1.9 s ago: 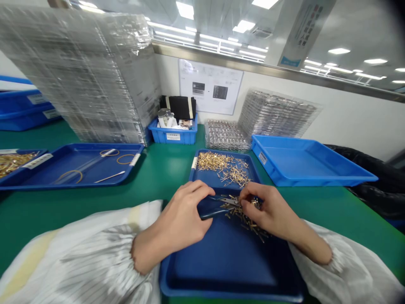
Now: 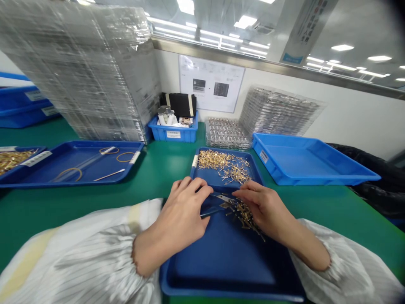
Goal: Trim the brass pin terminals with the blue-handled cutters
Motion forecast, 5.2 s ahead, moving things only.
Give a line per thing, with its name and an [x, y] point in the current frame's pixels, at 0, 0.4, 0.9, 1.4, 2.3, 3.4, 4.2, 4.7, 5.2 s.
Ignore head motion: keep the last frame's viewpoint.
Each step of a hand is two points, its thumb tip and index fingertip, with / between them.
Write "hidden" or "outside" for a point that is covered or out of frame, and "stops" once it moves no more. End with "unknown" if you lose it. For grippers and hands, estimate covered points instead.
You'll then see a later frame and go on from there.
blue-handled cutters: [216, 203] [217, 203] [217, 201] [221, 199] [218, 204] [209, 189] [216, 199] [219, 199] [219, 204]
left hand: [204, 210]/[213, 197] [205, 210]/[213, 198] [206, 209]/[214, 194] [208, 208]/[216, 193] [206, 209]/[215, 196] [197, 199]/[204, 183] [205, 207]/[215, 191] [206, 207]/[215, 191] [208, 210]/[217, 197]
right hand: [245, 198]/[229, 196] [241, 199]/[231, 192] [243, 198]/[237, 200] [247, 196]/[246, 202] [242, 197]/[243, 202] [242, 203]/[237, 209] [242, 193]/[236, 192] [244, 195]/[242, 199] [246, 202]/[244, 206]

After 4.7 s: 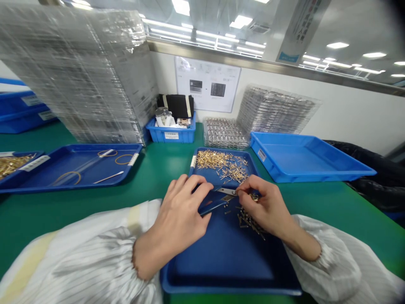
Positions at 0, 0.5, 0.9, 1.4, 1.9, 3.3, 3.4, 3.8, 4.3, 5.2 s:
blue-handled cutters: [218, 198] [218, 203] [216, 201] [208, 187] [212, 195] [215, 201] [215, 199] [214, 200] [219, 197] [216, 204]
left hand: [205, 206]/[213, 190] [207, 209]/[215, 196] [206, 205]/[215, 194] [197, 196]/[202, 181] [199, 204]/[206, 189] [205, 207]/[212, 194] [204, 207]/[211, 193] [203, 208]/[211, 194] [206, 207]/[214, 191] [205, 208]/[215, 192]
right hand: [242, 194]/[240, 197] [244, 201]/[242, 204] [238, 201]/[240, 205] [230, 209]/[218, 207] [241, 193]/[234, 194] [239, 197]/[230, 192] [238, 196]/[233, 195] [239, 197]/[233, 200] [244, 192]/[245, 198] [239, 199]/[239, 202]

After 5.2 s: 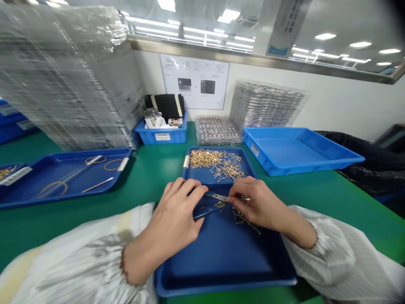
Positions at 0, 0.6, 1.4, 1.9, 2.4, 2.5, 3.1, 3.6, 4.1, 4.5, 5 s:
blue-handled cutters: [210, 203] [206, 195] [209, 201] [209, 200] [212, 197] [212, 198] [211, 204] [208, 196] [207, 196] [209, 201] [209, 202]
bunch of brass pin terminals: [241, 217] [241, 217] [241, 217] [241, 217] [241, 217] [241, 217] [241, 217] [245, 210] [235, 212] stops
left hand: [199, 209]/[208, 191] [192, 205]/[200, 188] [197, 209]/[205, 194] [197, 209]/[205, 194] [200, 207]/[207, 191] [200, 208]/[207, 191] [201, 209]/[209, 193] [194, 207]/[202, 189] [193, 207]/[200, 190] [197, 211]/[205, 195] [198, 210]/[205, 195]
right hand: [232, 197]/[233, 200] [234, 199]/[235, 206] [233, 195]/[227, 199] [233, 196]/[228, 198] [235, 189]/[236, 194] [235, 191]/[236, 197] [234, 202]/[234, 205] [252, 218]/[237, 193] [235, 191]/[230, 196] [233, 193]/[226, 197] [231, 194]/[228, 197]

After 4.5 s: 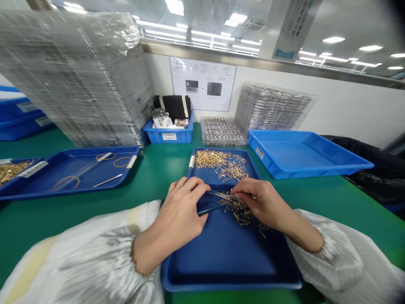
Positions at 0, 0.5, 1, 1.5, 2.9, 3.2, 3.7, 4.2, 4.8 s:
right hand: [238, 193]/[231, 198] [236, 195]/[233, 197] [238, 196]/[233, 199] [242, 192]/[240, 197] [237, 209]/[232, 202] [238, 199]/[236, 203] [238, 197]/[236, 201] [238, 201]/[235, 203] [238, 196]/[232, 196]

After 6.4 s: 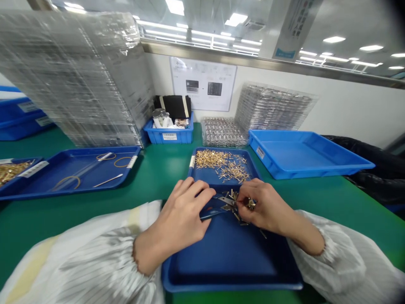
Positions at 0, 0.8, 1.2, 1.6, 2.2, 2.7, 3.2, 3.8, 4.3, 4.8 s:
blue-handled cutters: [217, 205] [213, 196] [215, 202] [215, 201] [217, 198] [218, 202] [217, 203] [213, 196] [214, 201] [216, 200]
left hand: [208, 209]/[216, 197] [200, 206]/[207, 191] [204, 209]/[212, 195] [204, 208]/[211, 195] [207, 205]/[213, 192] [206, 208]/[214, 195] [206, 208]/[213, 194] [200, 205]/[207, 190] [204, 207]/[211, 195] [204, 208]/[211, 195]
right hand: [243, 205]/[242, 208] [239, 201]/[235, 202] [239, 196]/[237, 200] [238, 197]/[235, 200] [242, 194]/[239, 197] [244, 199]/[240, 203] [241, 195]/[240, 198] [243, 207]/[238, 205] [241, 192]/[235, 198] [238, 195]/[232, 195]

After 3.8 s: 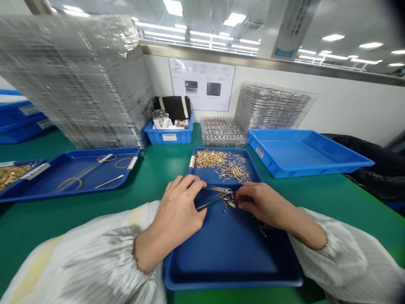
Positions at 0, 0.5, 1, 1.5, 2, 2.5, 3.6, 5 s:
left hand: [200, 205]/[207, 190] [204, 206]/[211, 194] [204, 207]/[211, 194] [206, 203]/[212, 190] [208, 206]/[214, 194] [206, 205]/[213, 192] [207, 207]/[213, 192] [203, 208]/[210, 195]
right hand: [243, 206]/[238, 204] [240, 191]/[234, 197] [237, 194]/[231, 194] [241, 192]/[240, 195] [243, 198]/[240, 201] [238, 196]/[238, 200] [239, 193]/[240, 197] [237, 194]/[234, 199]

